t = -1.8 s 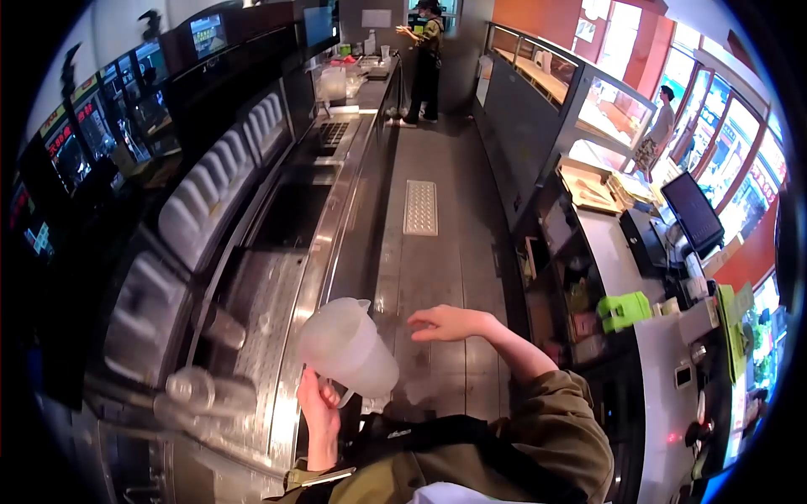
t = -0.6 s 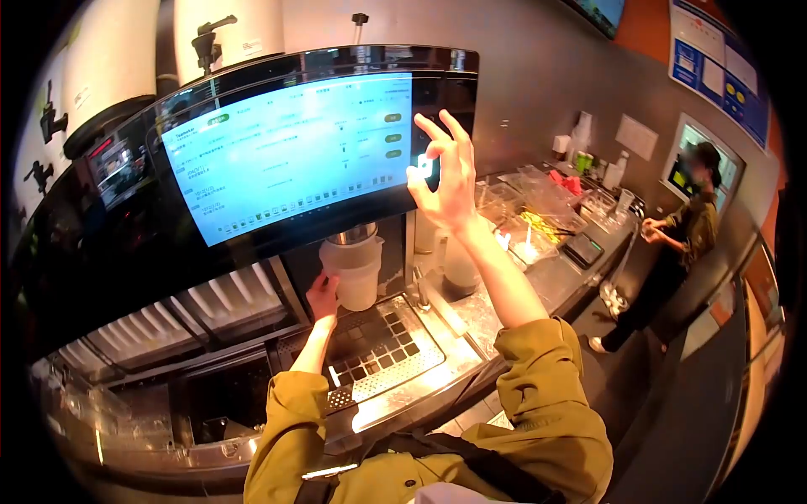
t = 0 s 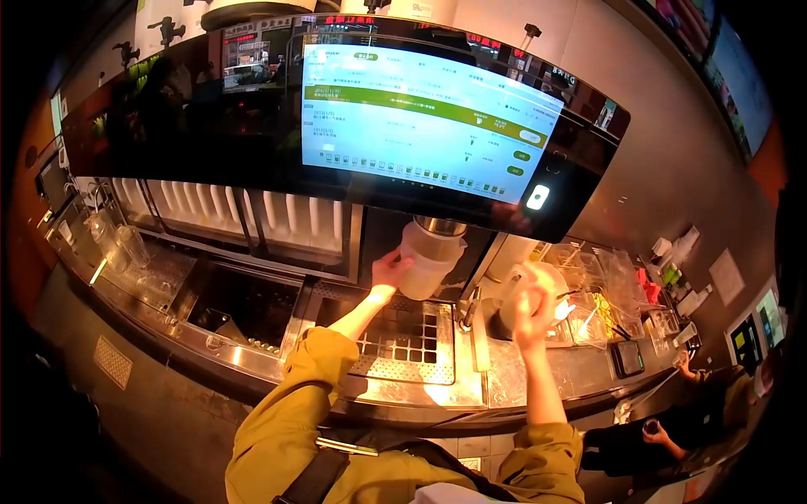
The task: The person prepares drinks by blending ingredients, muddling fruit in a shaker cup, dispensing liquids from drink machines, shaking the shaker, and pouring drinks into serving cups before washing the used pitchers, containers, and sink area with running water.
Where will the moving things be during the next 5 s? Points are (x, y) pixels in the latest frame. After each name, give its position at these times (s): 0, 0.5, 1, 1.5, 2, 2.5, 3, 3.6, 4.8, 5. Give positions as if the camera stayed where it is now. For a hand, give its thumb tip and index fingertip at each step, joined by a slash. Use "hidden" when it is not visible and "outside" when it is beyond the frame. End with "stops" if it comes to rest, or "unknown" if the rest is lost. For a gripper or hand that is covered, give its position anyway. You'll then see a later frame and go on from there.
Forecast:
translucent white plastic pitcher: (429, 260) (420, 282) (416, 297) stops
left hand: (412, 258)/(402, 247) (403, 282)/(397, 272) (399, 301)/(393, 293) (397, 307)/(390, 294) (400, 304)/(391, 294) (401, 291)/(394, 290) (397, 294)/(392, 288) (393, 291)/(390, 290) (404, 297)/(400, 296) (402, 297)/(401, 295)
right hand: (522, 292)/(529, 284) (484, 387)/(485, 378) (464, 406)/(467, 396) (442, 404)/(445, 394) (434, 403)/(438, 393) (426, 401)/(430, 390) (427, 406)/(431, 396) (429, 412)/(433, 401) (422, 415)/(426, 405) (420, 415)/(424, 405)

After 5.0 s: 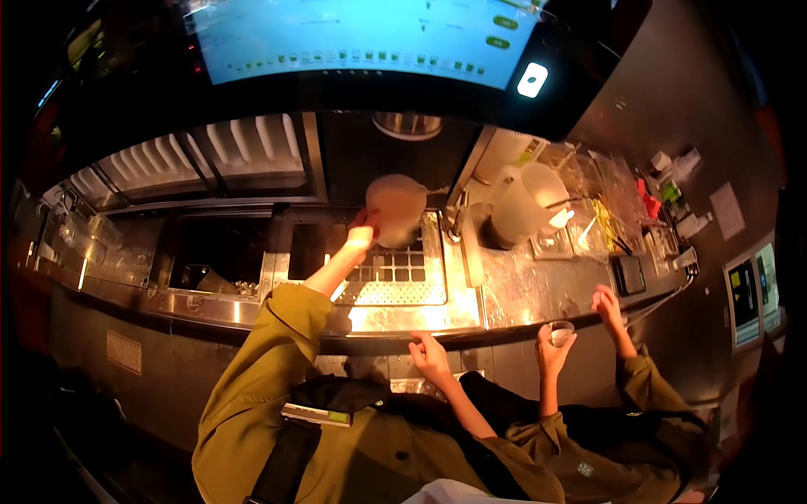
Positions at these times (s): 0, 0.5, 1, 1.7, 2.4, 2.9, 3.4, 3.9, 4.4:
translucent white plastic pitcher: (395, 209) (366, 226) (113, 326) (43, 336) (26, 256) (34, 235) (40, 220) (60, 219) (47, 207)
left hand: (378, 211)/(377, 208) (335, 233)/(340, 236) (93, 342)/(101, 334) (39, 348)/(40, 346) unknown
right hand: (411, 345)/(415, 333) (379, 342)/(382, 333) (170, 338)/(170, 332) (38, 290)/(38, 288) unknown

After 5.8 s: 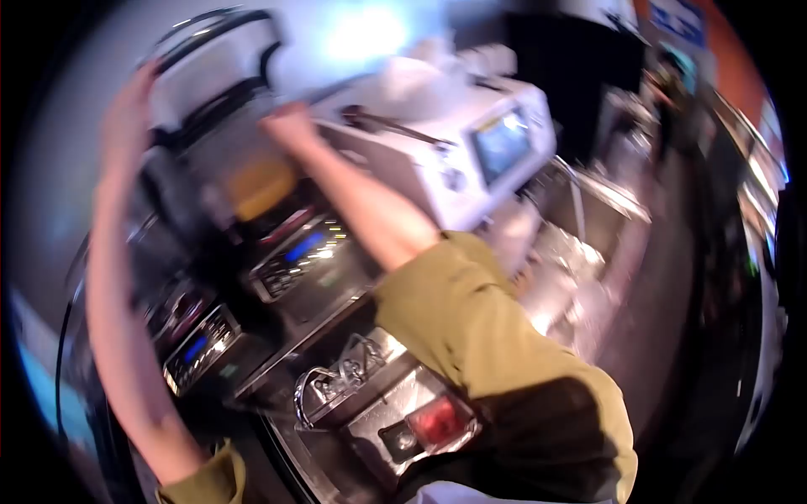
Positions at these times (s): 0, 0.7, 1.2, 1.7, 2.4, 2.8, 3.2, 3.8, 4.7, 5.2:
clear square blender jar: (246, 164) (618, 385) (681, 256) (651, 204) (624, 188) (589, 206) (593, 216) (611, 195) (620, 169) (618, 166)
black square blender lid: (217, 113) (535, 399) (656, 247) (552, 289) (568, 275) stops
clear plastic serving cup: (584, 300) (584, 300) (584, 300) (584, 300) (584, 300) (584, 300) (592, 275) (602, 247) (606, 208) (605, 204)
metal faucet handle: hidden hidden (540, 184) (540, 184) (561, 197) hidden hidden hidden (542, 190) (542, 190)
left hand: (153, 76)/(158, 55) (468, 268)/(483, 252) (696, 228)/(693, 220) (563, 238)/(560, 245) (568, 198)/(563, 196) (598, 288)/(590, 318) (599, 269)/(587, 262) (613, 238)/(598, 227) (614, 211)/(597, 204) (613, 205)/(597, 200)
right hand: (267, 125)/(273, 128) (650, 370)/(655, 365) (697, 265)/(700, 264) (672, 208)/(674, 207) (647, 182)/(647, 177) (616, 188)/(614, 184) (606, 188)/(607, 185) (626, 171)/(628, 169) (630, 155)/(630, 153) (630, 154)/(627, 152)

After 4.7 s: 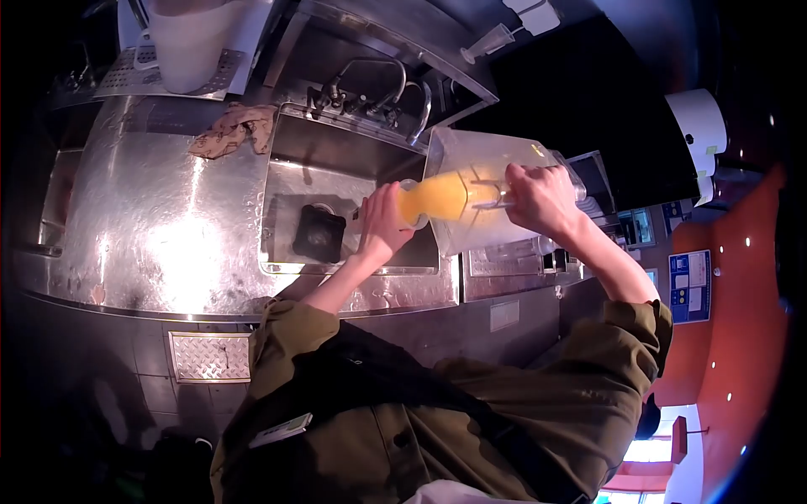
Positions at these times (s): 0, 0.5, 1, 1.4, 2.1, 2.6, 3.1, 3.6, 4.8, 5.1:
clear square blender jar: (482, 192) (486, 186) (491, 183) (496, 189) (371, 195) (351, 186) (363, 237) hidden (331, 184) (332, 171)
black square blender lid: (319, 234) (319, 234) (319, 234) (319, 234) (319, 234) (319, 234) hidden hidden (319, 253) (319, 254)
clear plastic serving cup: (401, 205) (407, 201) (405, 197) (412, 196) (307, 211) (302, 355) outside outside hidden hidden
left hand: (409, 227)/(395, 184) (418, 219)/(400, 180) (413, 218)/(393, 175) (419, 218)/(398, 171) (344, 234)/(282, 192) (338, 351)/(270, 374) outside outside (333, 212)/(329, 210) (323, 202)/(322, 202)
right hand: (518, 187)/(521, 179) (518, 181)/(517, 171) (521, 178)/(524, 167) (547, 185)/(550, 178) (405, 182)/(400, 191) (388, 180)/(390, 171) (325, 209)/(314, 196) (372, 281)/(370, 268) (342, 262)/(332, 251) (353, 270)/(345, 261)

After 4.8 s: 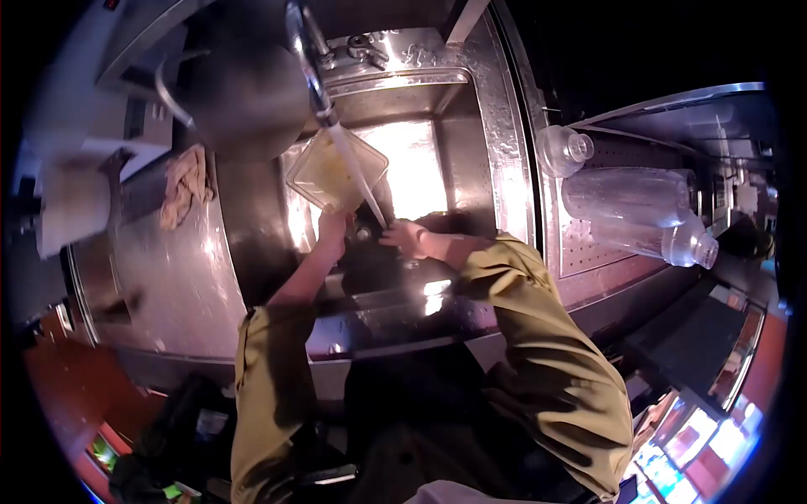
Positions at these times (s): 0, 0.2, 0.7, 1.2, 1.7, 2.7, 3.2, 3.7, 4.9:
clear square blender jar: (335, 170) (324, 159) (283, 182) (280, 199) (319, 193) (367, 200) (351, 191) (339, 191) (363, 174)
black square blender lid: (368, 239) (370, 239) (380, 203) hidden hidden (433, 228) (433, 228) (433, 228) hidden
metal faucet handle: (366, 50) (366, 50) (366, 50) (366, 50) (366, 50) (366, 50) (370, 49) (384, 63) hidden
left hand: (348, 206)/(344, 204) (323, 203)/(321, 206) (273, 219)/(283, 213) (280, 240)/(285, 232) (302, 232)/(305, 229) (343, 197)/(341, 167) (372, 194)/(364, 185) (357, 198)/(339, 195) (346, 177)/(352, 166)
right hand: (395, 247)/(381, 236) (412, 254)/(403, 242) (380, 208)/(377, 198) (383, 218)/(381, 211) (371, 212)/(374, 192) (462, 186)/(479, 171) (387, 70)/(386, 50) (376, 74)/(383, 58) (357, 166)/(369, 168)

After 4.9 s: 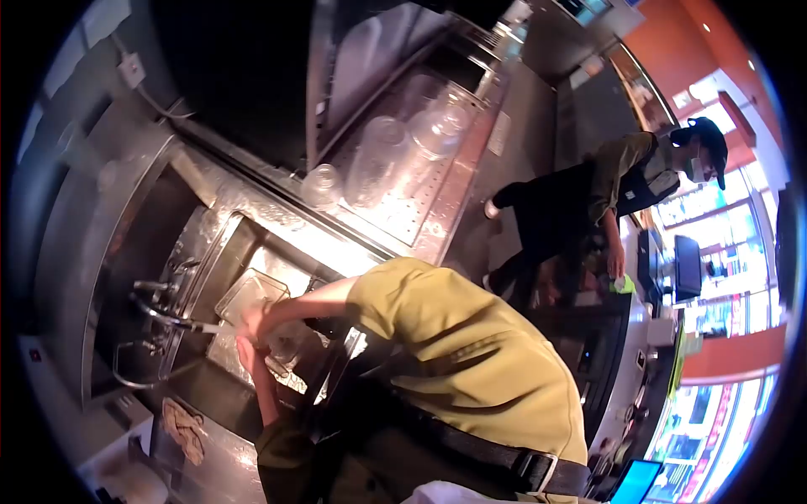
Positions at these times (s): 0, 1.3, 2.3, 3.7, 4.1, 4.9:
clear square blender jar: (258, 321) (263, 332) (60, 305) (24, 271) stops
black square blender lid: hidden hidden (298, 314) (257, 330) (240, 477) hidden
left hand: (244, 337)/(242, 327) (271, 393)/(275, 398) unknown
right hand: (239, 327)/(247, 321) (392, 229)/(401, 211) (294, 307)/(295, 301) (190, 280)/(181, 267) (224, 269)/(218, 264) (418, 263)/(404, 261)

